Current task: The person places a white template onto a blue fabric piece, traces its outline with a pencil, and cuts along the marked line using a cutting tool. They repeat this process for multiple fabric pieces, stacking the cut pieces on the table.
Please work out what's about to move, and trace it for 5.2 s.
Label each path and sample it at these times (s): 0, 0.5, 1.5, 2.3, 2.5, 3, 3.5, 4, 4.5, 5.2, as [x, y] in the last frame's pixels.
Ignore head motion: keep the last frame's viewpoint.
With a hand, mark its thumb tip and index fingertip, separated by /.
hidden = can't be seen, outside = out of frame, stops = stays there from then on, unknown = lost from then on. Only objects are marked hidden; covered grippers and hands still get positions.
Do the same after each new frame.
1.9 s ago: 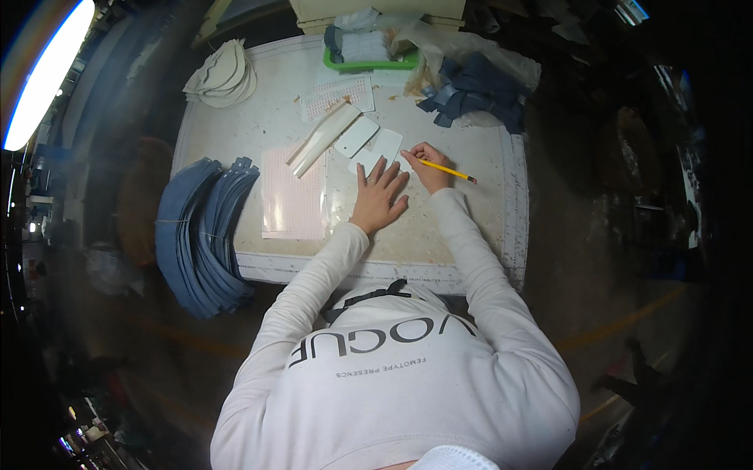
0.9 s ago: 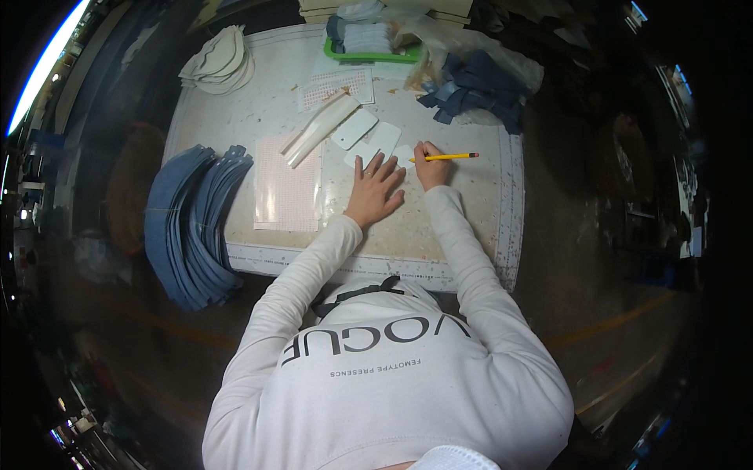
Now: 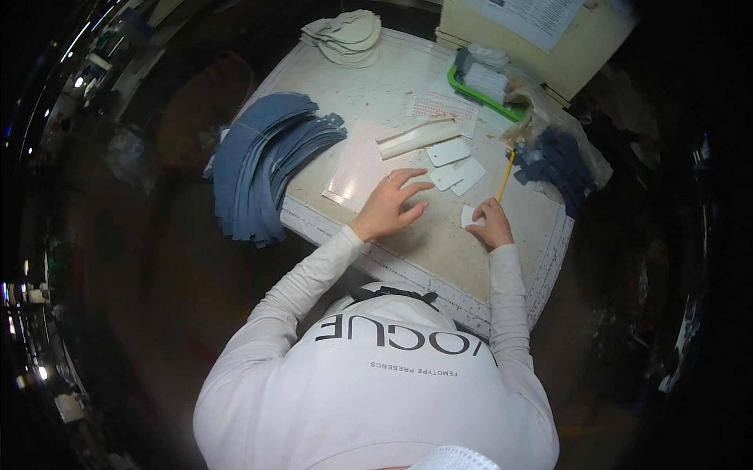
white card tag: [471, 217] [461, 216] [250, 127] stops
stack of long curved blue fabric pieces: hidden hidden hidden [565, 152] [569, 154] [549, 205] [474, 206] [449, 212] [470, 206] [470, 206]
curled white sticker sheet: [418, 137] [418, 137] [418, 137] [418, 137] [418, 137] [418, 137] [418, 137] [418, 137] [418, 137] [454, 175]
left hand: [423, 206]/[432, 188] [245, 131]/[252, 122] [243, 120]/[240, 110] [403, 233]/[406, 227] [407, 232]/[411, 227] [493, 209]/[491, 154] [418, 205]/[422, 201] [383, 198]/[379, 183] [342, 160]/[333, 152] [427, 171]/[430, 157]
right hand: [468, 232]/[476, 211] [463, 214]/[463, 201] [283, 104]/[284, 95] [558, 160]/[561, 133] [572, 146]/[566, 138] [531, 189]/[524, 179] [484, 216]/[472, 191] [476, 157]/[471, 146] [466, 193]/[463, 183] [489, 195]/[488, 180]

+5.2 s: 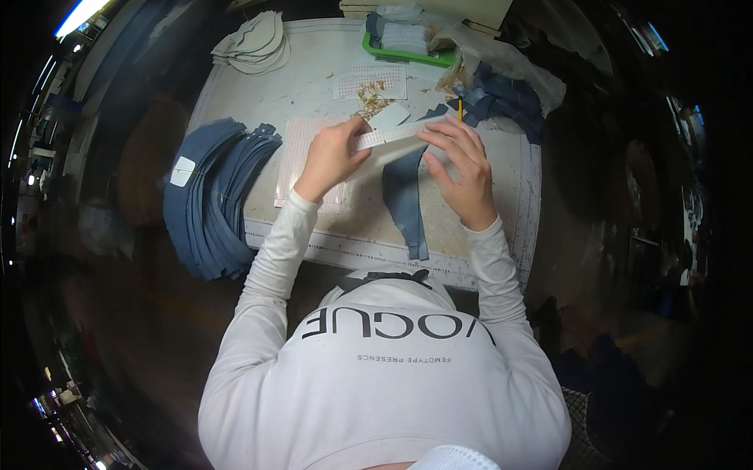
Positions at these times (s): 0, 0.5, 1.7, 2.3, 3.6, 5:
stack of long curved blue fabric pieces: [401, 188] [401, 188] [401, 188] [401, 188] [428, 173] [434, 164]
curled white sticker sheet: [394, 143] [387, 198] [388, 209] [340, 138] [334, 132] [334, 132]
left hand: [365, 149]/[363, 134] [385, 178]/[382, 177] [388, 179]/[389, 183] [326, 142]/[318, 126] [428, 133]/[425, 123] [430, 128]/[426, 113]
right hand: [431, 153]/[425, 137] [408, 172]/[406, 160] [408, 182]/[404, 163] [459, 131]/[461, 128] [434, 123]/[437, 124] [445, 112]/[451, 98]

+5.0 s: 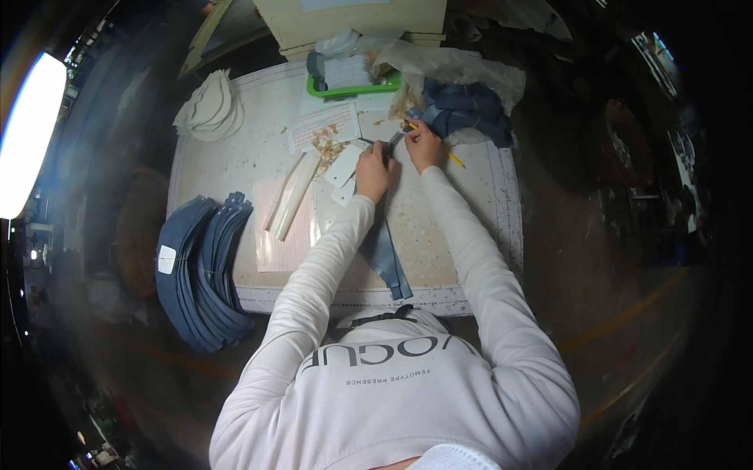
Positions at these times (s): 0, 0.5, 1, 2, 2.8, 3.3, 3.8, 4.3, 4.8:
yellow pencil: [440, 146] [440, 146] [440, 146] [440, 146] [440, 146] [440, 146] [430, 139] [418, 180] [413, 175]
white card tag: [344, 195] [344, 195] [344, 195] hidden [358, 216] [351, 195] [371, 180] stops
stack of long curved blue fabric pieces: [379, 223] [378, 226] [361, 228] [370, 243] [269, 269] [325, 260] [373, 218] [384, 213] [371, 209]
left hand: [391, 160]/[384, 145] [390, 159]/[377, 133] [362, 252]/[380, 237] [383, 189]/[368, 170] [291, 231]/[305, 224] [335, 194]/[355, 190] [372, 186]/[376, 185] [380, 190]/[377, 185] [380, 189]/[376, 183]
right hand: [405, 137]/[408, 121] [396, 144]/[395, 130] [415, 224]/[405, 215] [390, 212]/[386, 185] [370, 219]/[369, 193] [358, 192]/[360, 180] [447, 153]/[449, 140] [373, 161]/[376, 164] [373, 165]/[385, 178]

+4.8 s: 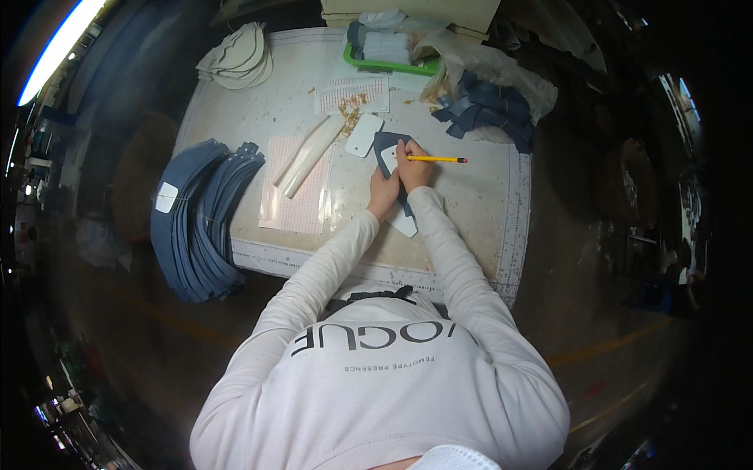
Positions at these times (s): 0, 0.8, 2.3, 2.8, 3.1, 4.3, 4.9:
yellow pencil: [434, 159] [439, 158] [445, 164] [452, 168] [443, 168] [455, 168] [433, 136]
white card tag: [391, 159] [392, 158] [394, 159] [395, 159] [394, 159] [396, 159] [341, 163]
stack of long curved blue fabric pieces: [397, 179] [398, 179] [401, 179] [403, 181] [402, 181] [403, 181] [354, 177]
left hand: [397, 168]/[392, 161] [397, 169]/[391, 163] [397, 169]/[391, 163] [396, 169]/[391, 164] [397, 169]/[391, 163] [397, 168]/[392, 162] [347, 167]/[348, 160]
right hand: [396, 142]/[404, 157] [400, 147]/[407, 161] [410, 146]/[414, 159] [412, 146]/[415, 162] [409, 152]/[414, 167] [421, 146]/[422, 165] [364, 128]/[364, 125]

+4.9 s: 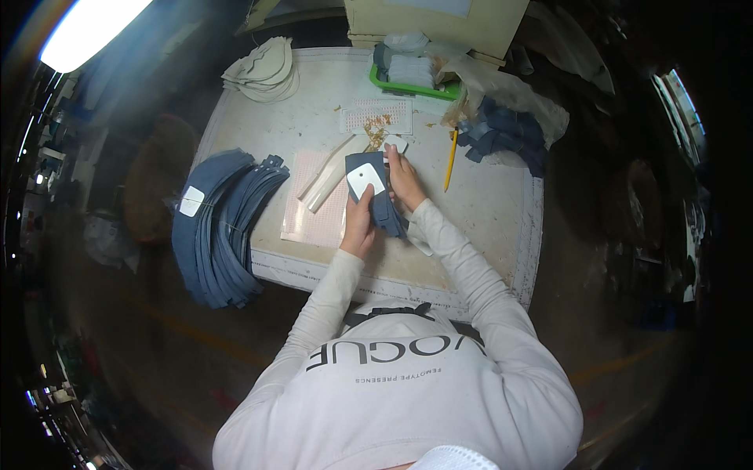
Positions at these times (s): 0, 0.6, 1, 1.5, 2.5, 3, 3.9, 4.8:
white card tag: [365, 181] [330, 196] [390, 186] [409, 197] [529, 220] stops
white card tag: [418, 241] [418, 241] [418, 241] [418, 241] [421, 196] [398, 160] stops
stack of long curved blue fabric pieces: [376, 195] [339, 210] [399, 207] [405, 217] [507, 219] stops
curled white sticker sheet: [328, 175] [328, 175] [328, 175] [328, 175] [328, 175] [328, 175] [328, 175] [316, 158]
thick bundle of branched blue fabric pieces: [506, 134] [506, 134] [506, 134] [506, 134] [506, 134] [492, 130] [489, 130] [481, 152]
left hand: [371, 186]/[372, 178] [335, 205]/[337, 196] [388, 201]/[401, 198] [412, 212]/[415, 209] [407, 207]/[409, 180] [410, 211]/[413, 204] [348, 213]/[341, 191] [305, 169]/[296, 157]
right hand: [389, 149]/[387, 145] [391, 120]/[394, 111] [426, 183]/[401, 174] [475, 196]/[466, 189] [543, 191]/[553, 181] [506, 151]/[502, 109] [509, 145]/[507, 117] [521, 148]/[505, 119]

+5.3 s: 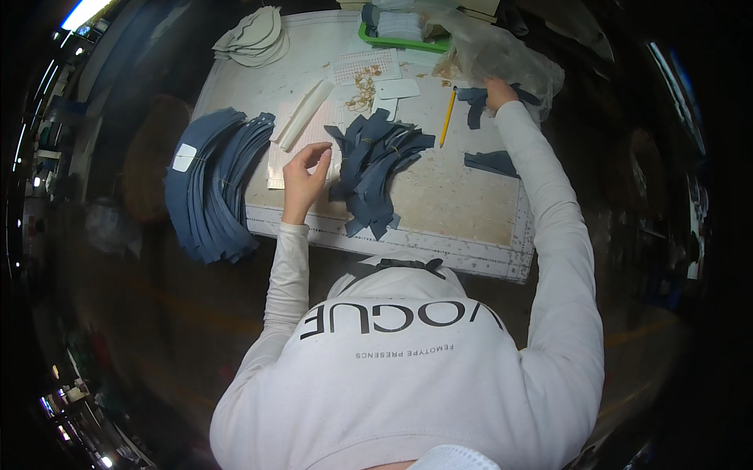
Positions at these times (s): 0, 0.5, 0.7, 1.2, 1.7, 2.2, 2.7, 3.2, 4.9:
thick bundle of branched blue fabric pieces: [374, 167] [379, 157] [377, 149] [359, 99] stops
small stack of branched blue fabric pieces: [482, 100] [504, 98] [539, 106] [398, 166] [371, 155] [324, 118] [397, 168] [400, 178] [402, 197]
left hand: [327, 151]/[329, 145] [384, 173]/[370, 128] [377, 164]/[370, 118] [391, 134]/[408, 150] [362, 126]/[374, 138] [309, 90]/[332, 100] [358, 140]/[354, 141] [421, 177]/[424, 161] [388, 178]/[390, 175]
right hand: [485, 97]/[478, 80] [513, 105]/[512, 88] [536, 103]/[545, 92] [417, 175]/[407, 165] [380, 193]/[386, 186] [410, 152]/[417, 137] [417, 202]/[425, 180] [431, 190]/[426, 178] [439, 174]/[442, 166]

